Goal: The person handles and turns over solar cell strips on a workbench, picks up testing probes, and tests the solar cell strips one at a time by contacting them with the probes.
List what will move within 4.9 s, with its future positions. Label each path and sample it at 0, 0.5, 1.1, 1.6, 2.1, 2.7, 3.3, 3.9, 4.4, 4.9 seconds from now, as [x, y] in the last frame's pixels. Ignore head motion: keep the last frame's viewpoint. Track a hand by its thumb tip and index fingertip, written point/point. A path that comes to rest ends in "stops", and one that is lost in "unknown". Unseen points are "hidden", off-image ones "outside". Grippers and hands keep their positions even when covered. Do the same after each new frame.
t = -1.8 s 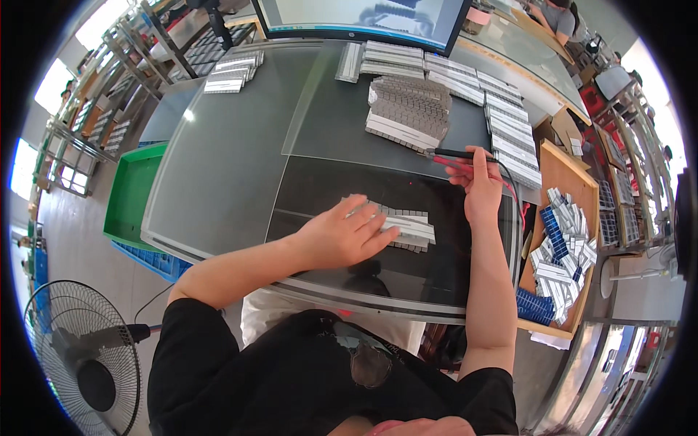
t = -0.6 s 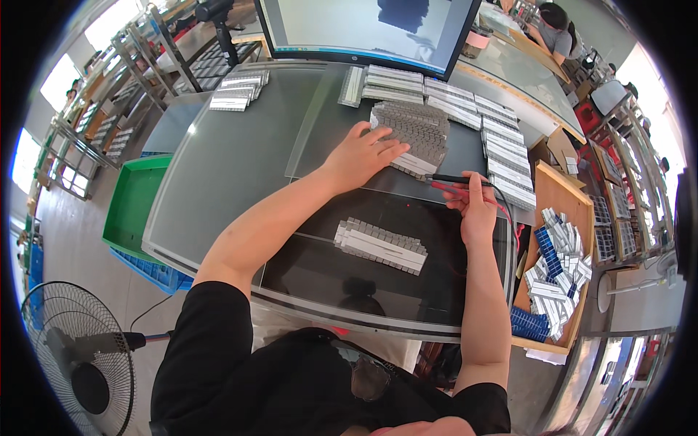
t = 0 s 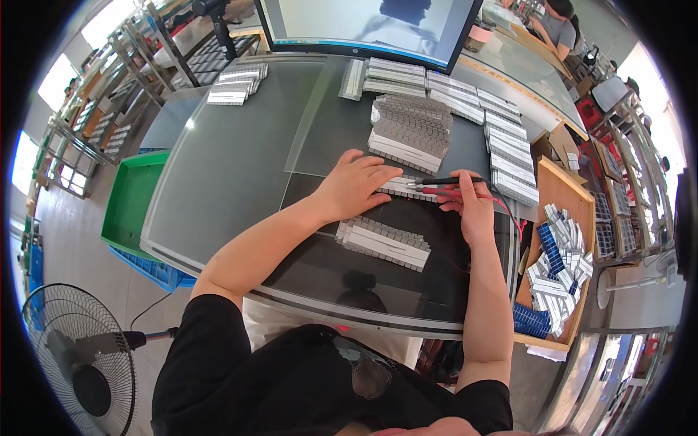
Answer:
red and black test probes: [445, 186] [443, 186] [451, 179] [448, 179] [449, 179] [450, 178] [453, 184] [454, 199] [435, 188] [438, 186]
small stack of solar cell strips: [384, 243] [384, 243] [380, 251] [386, 250] [381, 261] [376, 270] [221, 149] [231, 101] [219, 108] [219, 108]
silver solar cell strip: [404, 187] [400, 185] [386, 242] hidden hidden hidden hidden hidden hidden hidden
left hand: [386, 195]/[398, 170] [385, 195]/[401, 168] [370, 258]/[389, 227] [374, 258]/[383, 225] [368, 267]/[379, 238] [360, 277]/[384, 246] [223, 155]/[231, 126] [218, 100]/[227, 86] [122, 28]/[126, 10] unknown
right hand: [465, 173]/[452, 175] [465, 172]/[452, 174] [478, 170]/[463, 169] [474, 169]/[461, 168] [476, 169]/[462, 168] [474, 167]/[461, 167] [472, 173]/[462, 172] [478, 185]/[467, 186] [451, 175]/[440, 177] [453, 174]/[441, 176]

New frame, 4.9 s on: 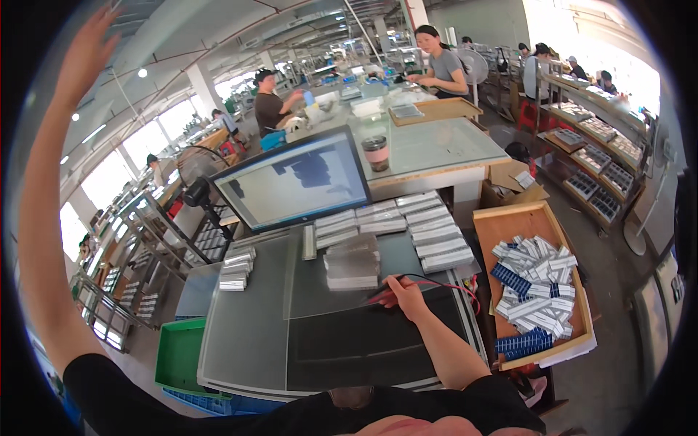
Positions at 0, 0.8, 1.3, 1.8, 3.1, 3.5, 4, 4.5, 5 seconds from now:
left hand: [134, 14]/outside [458, 403]/[515, 388] outside outside [230, 347]/[254, 303] [232, 362]/[253, 310] [209, 344]/[227, 291] [256, 277]/[267, 266] [467, 283]/[470, 243]
right hand: [389, 279]/[384, 284] [392, 278]/[387, 283] [392, 280]/[388, 284] [391, 277]/[386, 282] [404, 277]/[398, 281] stops

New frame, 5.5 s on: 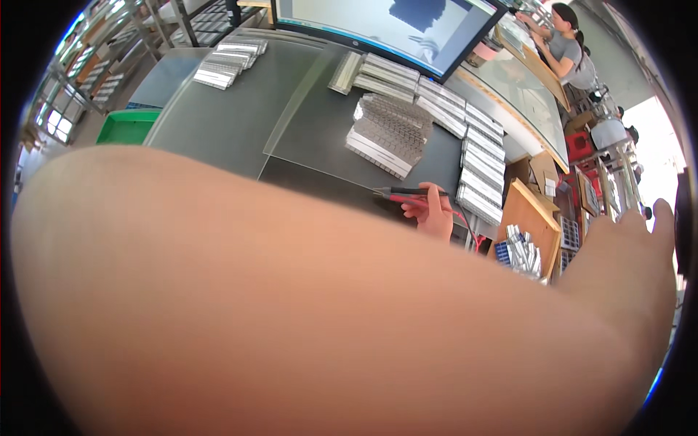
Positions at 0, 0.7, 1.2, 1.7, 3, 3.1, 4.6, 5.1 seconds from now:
red and black test probes: [412, 196] [413, 193] [416, 190] hidden [412, 188] [413, 187] [423, 186] [423, 187]
silver solar cell strip: hidden [379, 154] [379, 154] [380, 155] [367, 185] [367, 185] [342, 234] [342, 234]
left hand: [576, 337]/[606, 299] [333, 204]/[361, 156] [369, 187]/[379, 155] [365, 153]/[376, 137] [361, 174]/[373, 163] [361, 174]/[373, 163] [370, 146]/[382, 134] [365, 146]/[383, 139]

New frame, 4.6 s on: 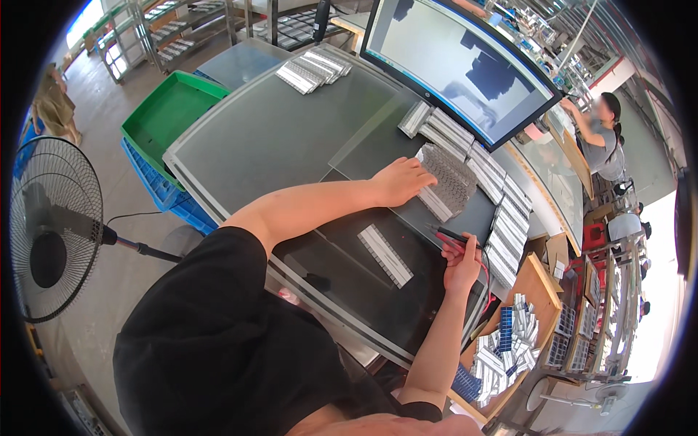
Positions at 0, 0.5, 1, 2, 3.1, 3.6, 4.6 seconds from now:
silver solar cell strip: [431, 198] [428, 203] [420, 228] [416, 225] [391, 260] stops
silver solar cell strip: hidden hidden hidden [426, 196] [424, 224] [419, 225] [411, 244]
left hand: [418, 192]/[431, 184] [414, 190]/[431, 189] [406, 212]/[426, 201] [403, 216]/[423, 207] [407, 210]/[425, 208] [407, 216]/[421, 208] [398, 237]/[411, 232]

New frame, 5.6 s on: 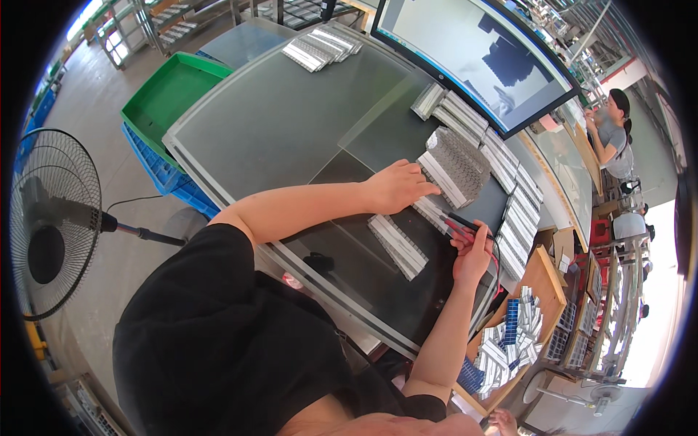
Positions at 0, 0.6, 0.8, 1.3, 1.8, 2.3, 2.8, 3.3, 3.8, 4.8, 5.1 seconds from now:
silver solar cell strip: [432, 213] [427, 213] [427, 212] [420, 220] [400, 244] [400, 244] [400, 244] [400, 244] [400, 244] hidden hidden
silver solar cell strip: hidden hidden hidden [438, 182] [441, 182] [431, 206] [426, 209] [424, 208] [427, 215] [395, 245] [395, 245]
silver solar cell strip: hidden hidden hidden hidden hidden hidden hidden hidden hidden [439, 190] [429, 201]
silver solar cell strip: hidden hidden hidden hidden hidden hidden hidden hidden hidden [446, 187] [435, 196]
left hand: [417, 198]/[435, 190] [415, 199]/[432, 191] [416, 199]/[432, 191] [406, 209]/[424, 202] [425, 181]/[443, 169] [411, 198]/[430, 186] [407, 206]/[426, 189] [407, 205]/[426, 189] [406, 211]/[427, 190] [421, 182]/[437, 169] [410, 194]/[428, 179]

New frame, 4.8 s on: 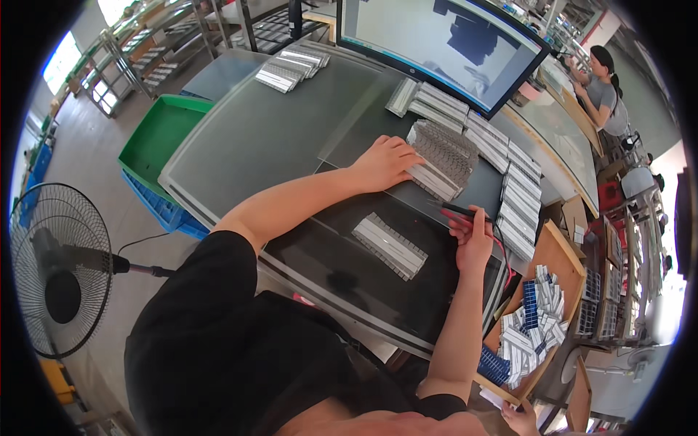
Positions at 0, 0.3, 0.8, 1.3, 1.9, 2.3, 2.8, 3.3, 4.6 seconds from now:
red and black test probes: [460, 215] [457, 214] [459, 213] [461, 214] [454, 213] [454, 212] [461, 214] [410, 174] [430, 176]
silver solar cell strip: [429, 182] [420, 194] [416, 200] stops
silver solar cell strip: [434, 177] [424, 188] [415, 192] [399, 161] [394, 159] [394, 162] [367, 171] [370, 172] [364, 169]
left hand: [408, 177]/[421, 161] [399, 191]/[413, 173] [396, 200]/[412, 173] [383, 164]/[389, 137] [382, 162]/[385, 136] [381, 165]/[385, 139] [351, 177]/[361, 150] [350, 180]/[361, 151] [347, 173]/[356, 148]
right hand: [479, 211]/[468, 208] [479, 210]/[468, 207] [482, 211]/[471, 207] [485, 212]/[473, 209] [474, 210]/[465, 206] [474, 211]/[466, 207] [483, 212]/[474, 209] [431, 161]/[424, 164] [451, 168]/[443, 169]

